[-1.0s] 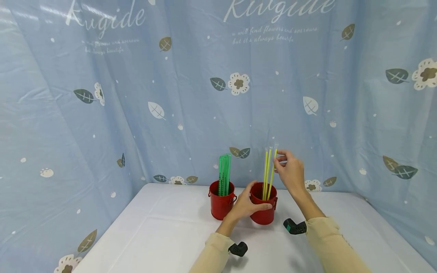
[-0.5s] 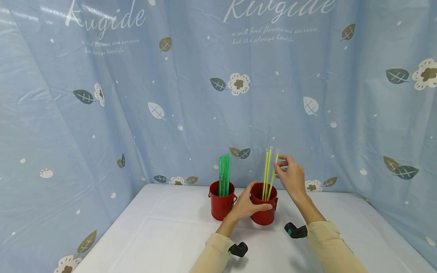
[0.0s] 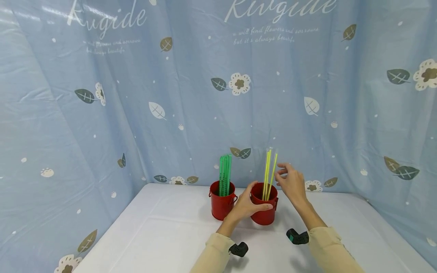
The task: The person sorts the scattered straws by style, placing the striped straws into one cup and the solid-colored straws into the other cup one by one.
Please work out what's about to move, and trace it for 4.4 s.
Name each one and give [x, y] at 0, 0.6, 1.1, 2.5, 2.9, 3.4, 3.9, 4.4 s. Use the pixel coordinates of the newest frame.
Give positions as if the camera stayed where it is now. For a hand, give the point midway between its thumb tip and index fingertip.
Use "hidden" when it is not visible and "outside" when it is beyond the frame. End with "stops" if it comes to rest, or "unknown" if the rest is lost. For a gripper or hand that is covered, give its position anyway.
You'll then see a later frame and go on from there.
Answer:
right hand: [276, 171] [286, 181] [298, 194] [314, 222] [313, 222] [313, 223] [312, 222] [313, 219]

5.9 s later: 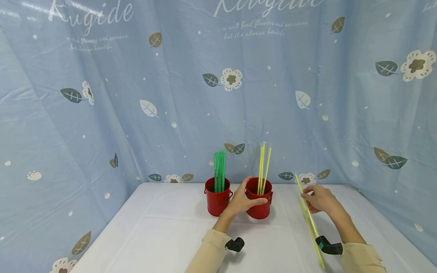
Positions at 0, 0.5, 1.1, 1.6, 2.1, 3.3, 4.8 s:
yellow straw: [308, 211] [305, 207] [302, 205] [299, 204] [292, 195] [284, 154] [263, 175]
right hand: [304, 198] [303, 192] [302, 191] [298, 191] [291, 185] [284, 155] [265, 174]

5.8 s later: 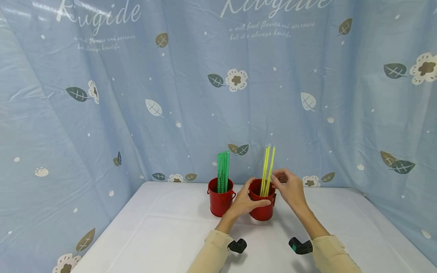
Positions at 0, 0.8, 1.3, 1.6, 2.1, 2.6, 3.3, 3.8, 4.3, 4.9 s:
right hand: [272, 177] [285, 185] [290, 189] [295, 196] [303, 205] [306, 212] [307, 220] [309, 222] [309, 221] [310, 218]

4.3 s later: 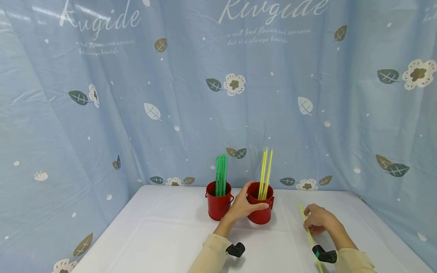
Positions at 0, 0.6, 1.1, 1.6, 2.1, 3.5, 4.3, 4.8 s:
yellow straw: [311, 237] [311, 236] [307, 227] [298, 209] [289, 190] [279, 160] [265, 171] hidden
right hand: [307, 224] [307, 221] [304, 211] [296, 193] [289, 178] [282, 152] [267, 164] unknown

